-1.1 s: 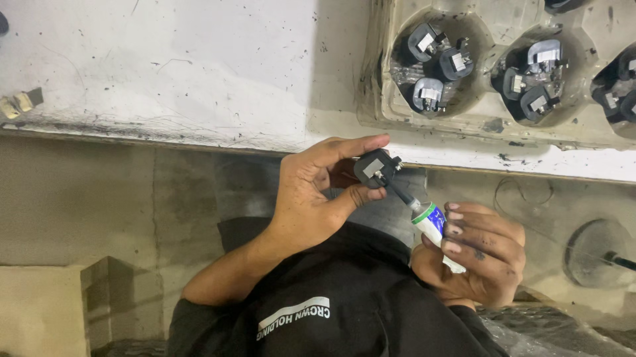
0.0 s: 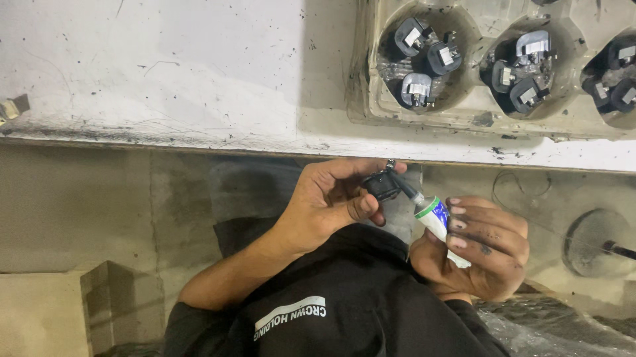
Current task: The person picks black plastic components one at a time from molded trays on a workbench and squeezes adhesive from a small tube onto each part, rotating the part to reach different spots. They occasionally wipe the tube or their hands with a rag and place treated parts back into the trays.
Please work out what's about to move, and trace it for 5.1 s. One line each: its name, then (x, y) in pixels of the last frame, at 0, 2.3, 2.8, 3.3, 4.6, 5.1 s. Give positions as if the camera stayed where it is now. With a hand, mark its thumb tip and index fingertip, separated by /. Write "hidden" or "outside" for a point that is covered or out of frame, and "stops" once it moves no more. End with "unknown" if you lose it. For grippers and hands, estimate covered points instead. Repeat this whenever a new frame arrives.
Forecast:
black plastic plug component: (381, 185) hidden outside stops
black plastic plug component: hidden hidden hidden hidden (511, 29) (344, 126)
white and blue adhesive tube: (437, 220) (419, 210) (406, 205) (409, 203) (428, 203) (419, 196)
black-stained nozzle: (405, 188) (398, 183) (389, 180) (393, 178) (414, 178) (398, 172)
right hand: (416, 227)/(456, 237) (409, 219)/(436, 225) (394, 212)/(426, 221) (395, 212)/(425, 219) (416, 209)/(449, 222) (408, 204)/(438, 222)

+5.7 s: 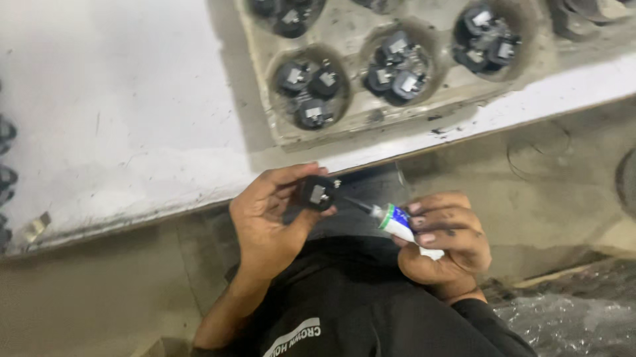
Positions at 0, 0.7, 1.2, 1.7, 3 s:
black plastic plug component: (318, 192) (340, 185) (343, 183) (341, 181) (362, 190)
white and blue adhesive tube: (399, 223) (411, 213) (416, 213) (410, 212) (416, 205)
black-stained nozzle: (362, 205) (375, 196) (380, 194) (377, 194) (385, 186)
left hand: (322, 205)/(313, 169) (346, 200)/(338, 160) (351, 200)/(342, 160) (351, 199)/(341, 158) (358, 207)/(361, 171)
right hand: (389, 225)/(425, 235) (398, 228)/(431, 223) (403, 229)/(437, 226) (401, 227)/(432, 224) (410, 211)/(434, 218)

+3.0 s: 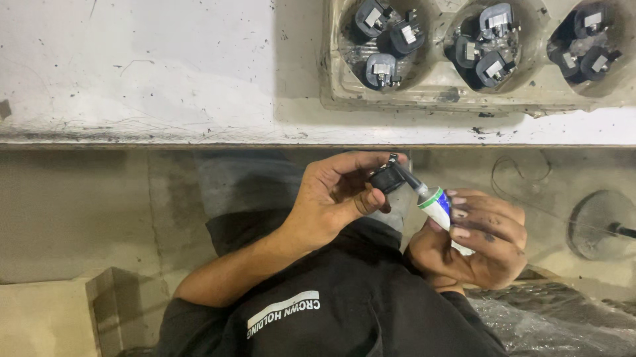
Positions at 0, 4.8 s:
white and blue adhesive tube: (438, 208) outside
left hand: (380, 195)/(391, 158) (153, 82)/(139, 73)
right hand: (428, 212)/(457, 226) outside

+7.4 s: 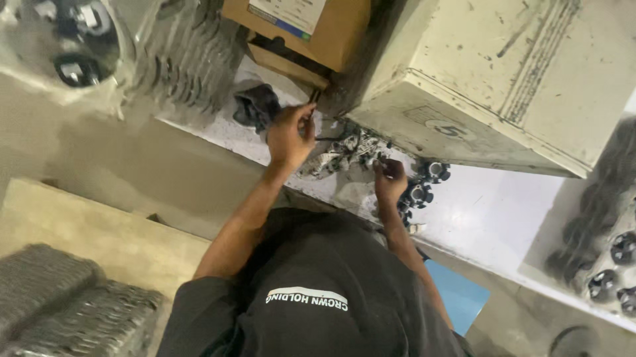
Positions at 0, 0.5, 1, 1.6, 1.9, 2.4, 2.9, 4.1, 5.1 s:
small clear plastic bag: hidden hidden (314, 104) (303, 136) (313, 125) (301, 136) (303, 132) hidden hidden
left hand: (313, 118)/(314, 104) (329, 39)/(331, 30) (312, 105)/(311, 103) (299, 134)/(297, 133) (305, 140)/(302, 138) (293, 143)/(301, 123) (288, 134)/(297, 122) (309, 128)/(307, 100) (337, 203)/(338, 197)
right hand: (375, 156)/(385, 156) (383, 171)/(390, 170) (329, 147)/(340, 139) (312, 143)/(310, 134) (301, 142)/(314, 149) (304, 144)/(309, 146) (308, 143)/(310, 141) (341, 203)/(344, 203) (408, 231)/(419, 241)

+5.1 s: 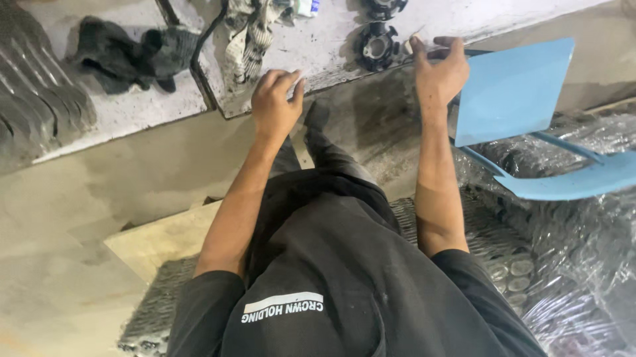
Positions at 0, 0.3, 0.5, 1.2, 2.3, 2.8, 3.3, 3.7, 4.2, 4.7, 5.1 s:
white and blue adhesive tube: (306, 7) (306, 7) (306, 7) (306, 7) (306, 7) (306, 7) (306, 7) (300, 1) (291, 138) (279, 184) (261, 222)
small blade with taped grip: (410, 46) (418, 42) (394, 50) (315, 78) (313, 80) (311, 82) (325, 68) (303, 49) stops
clear plastic nozzle: (296, 77) (297, 72) (299, 71) (300, 72) (301, 74) (300, 72) (269, 85) (230, 87) (237, 83) (241, 147) (225, 172)
black-stained nozzle: hidden hidden hidden hidden hidden hidden hidden hidden (276, 102) (270, 154) (256, 179)
left hand: (303, 81)/(298, 73) (302, 77)/(299, 70) (302, 77)/(300, 71) (300, 79)/(298, 72) (298, 79)/(297, 73) (298, 78)/(296, 70) (268, 84)/(269, 83) (270, 86)/(245, 91) (280, 110)/(249, 97) (275, 155)/(254, 154) (262, 177)/(238, 179)
right hand: (414, 44)/(435, 46) (421, 40)/(437, 39) (371, 77)/(374, 71) (323, 82)/(322, 79) (319, 82)/(314, 74) (319, 83)/(314, 75) (316, 55)/(315, 41) (310, 11)/outside (304, 117)/(289, 116) (290, 170)/(285, 156) (278, 184)/(273, 187)

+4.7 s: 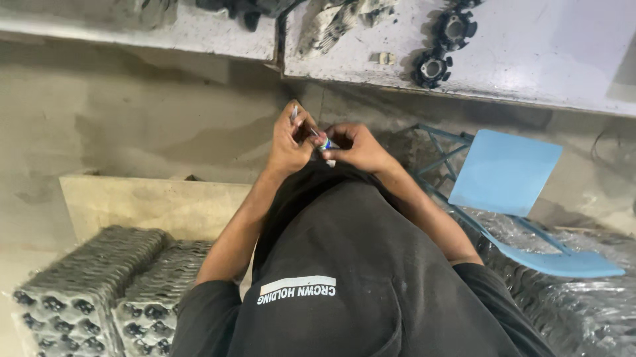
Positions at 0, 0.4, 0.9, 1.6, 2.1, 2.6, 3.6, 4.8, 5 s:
white and blue adhesive tube: (327, 148) (312, 164) (310, 151) (330, 145) (353, 149) (328, 129) (351, 137) (341, 47) (346, 30)
clear plastic nozzle: (294, 114) (273, 127) (265, 130) (276, 137) (265, 94) (282, 101) (327, 113) (323, 4) outside
black-stained nozzle: (314, 132) (297, 146) (292, 133) hidden hidden hidden hidden hidden hidden
left hand: (318, 134)/(303, 124) (301, 146)/(282, 138) (302, 129)/(279, 135) (303, 123)/(286, 134) (265, 68)/(278, 93) (285, 108)/(291, 98) (333, 121)/(339, 117) (330, 20)/outside (327, 8)/outside
right hand: (325, 153)/(323, 141) (320, 153)/(307, 159) (308, 151)/(313, 143) (326, 148)/(336, 141) (350, 150)/(357, 146) (329, 134)/(336, 126) (343, 140)/(353, 130) (351, 39)/(349, 26) (346, 40)/(363, 24)

